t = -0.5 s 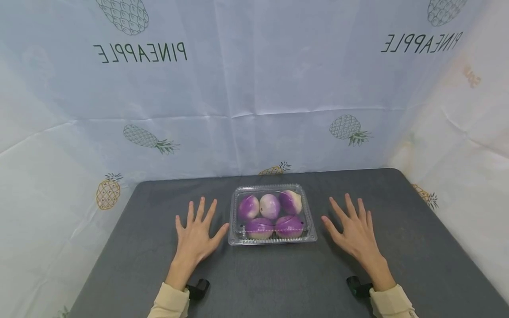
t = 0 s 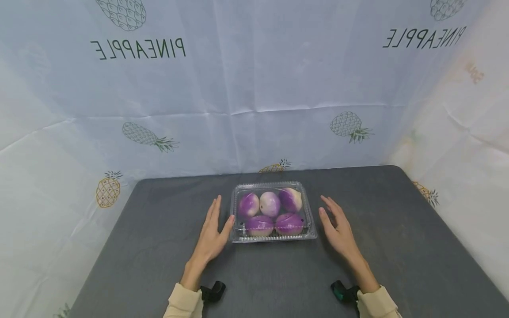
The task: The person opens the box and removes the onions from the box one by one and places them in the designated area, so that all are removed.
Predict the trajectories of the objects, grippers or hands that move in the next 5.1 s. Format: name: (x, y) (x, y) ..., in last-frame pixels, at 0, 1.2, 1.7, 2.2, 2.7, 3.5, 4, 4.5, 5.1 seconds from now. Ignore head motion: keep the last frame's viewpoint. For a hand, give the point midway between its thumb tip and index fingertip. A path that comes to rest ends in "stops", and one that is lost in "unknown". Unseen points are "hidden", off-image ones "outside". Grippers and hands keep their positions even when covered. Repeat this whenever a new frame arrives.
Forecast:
left hand: (225, 208) (244, 222) (247, 225) (248, 226) (248, 226) (248, 224) (246, 223) stops
right hand: (322, 205) (306, 211) (297, 222) (296, 223) (295, 222) (296, 221) (297, 221) stops

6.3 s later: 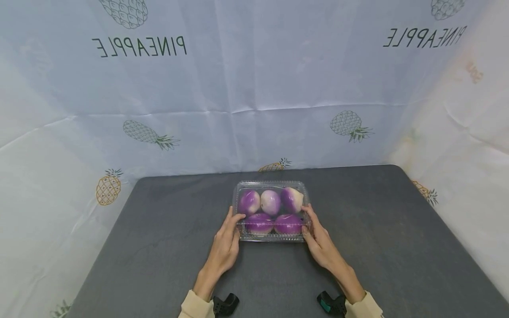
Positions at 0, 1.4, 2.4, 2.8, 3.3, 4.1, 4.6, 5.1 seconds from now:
left hand: (239, 224) (233, 222) (240, 226) (245, 225) (242, 228) (243, 231) stops
right hand: (303, 219) (302, 236) (303, 229) (304, 223) (309, 207) (312, 184) (312, 175) (311, 176)

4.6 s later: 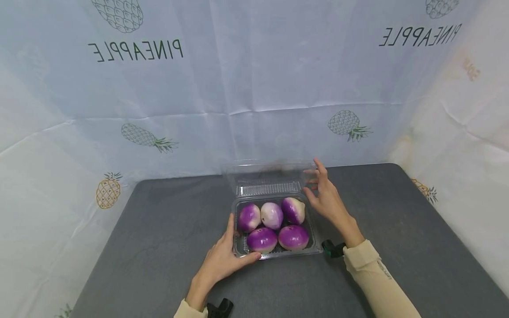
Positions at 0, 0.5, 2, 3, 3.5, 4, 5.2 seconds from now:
purple and white onion: (293, 210) (293, 210) (293, 210) (293, 210) (293, 210) (293, 210) (297, 220)
right hand: (311, 175) (310, 176) (303, 184) (303, 192) (295, 205) (291, 213) (291, 221)

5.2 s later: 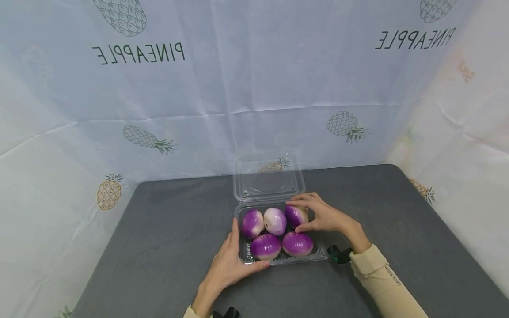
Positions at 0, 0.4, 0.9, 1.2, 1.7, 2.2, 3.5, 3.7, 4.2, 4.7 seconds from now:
purple and white onion: (297, 216) (296, 215) (296, 213) (298, 215) (299, 215) (300, 214) (313, 210) (318, 208) (330, 205) (339, 207)
right hand: (291, 220) (291, 219) (291, 215) (292, 220) (294, 220) (297, 219) (311, 214) (315, 211) (329, 207) (337, 209)

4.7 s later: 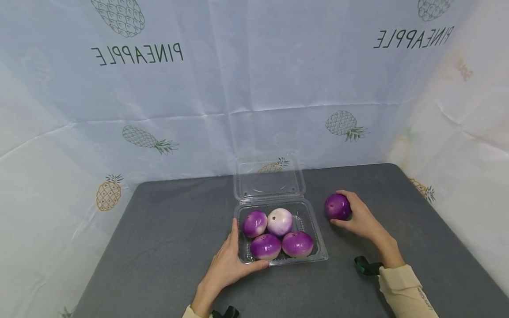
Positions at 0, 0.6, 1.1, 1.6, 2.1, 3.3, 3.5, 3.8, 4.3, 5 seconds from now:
right hand: (336, 209) (338, 214) (340, 214) (341, 213) (339, 210) (303, 238) (300, 243) (297, 248) (295, 243) (294, 244)

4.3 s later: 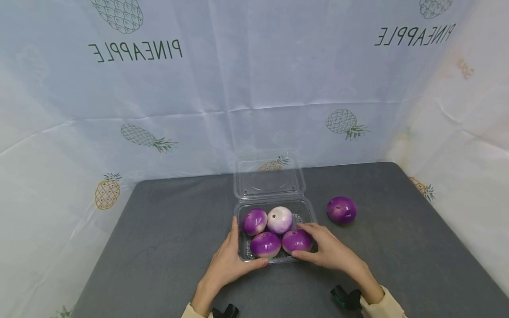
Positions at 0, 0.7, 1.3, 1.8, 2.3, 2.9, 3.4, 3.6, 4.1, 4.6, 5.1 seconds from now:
purple and white onion: (297, 242) (296, 242) (294, 240) (301, 230) (303, 224) (316, 219) (334, 214) (344, 213) (365, 209) (373, 206) (376, 207)
right hand: (295, 242) (294, 243) (291, 242) (297, 230) (299, 226) (313, 221) (332, 217) (341, 216) (364, 211) (373, 207) (376, 209)

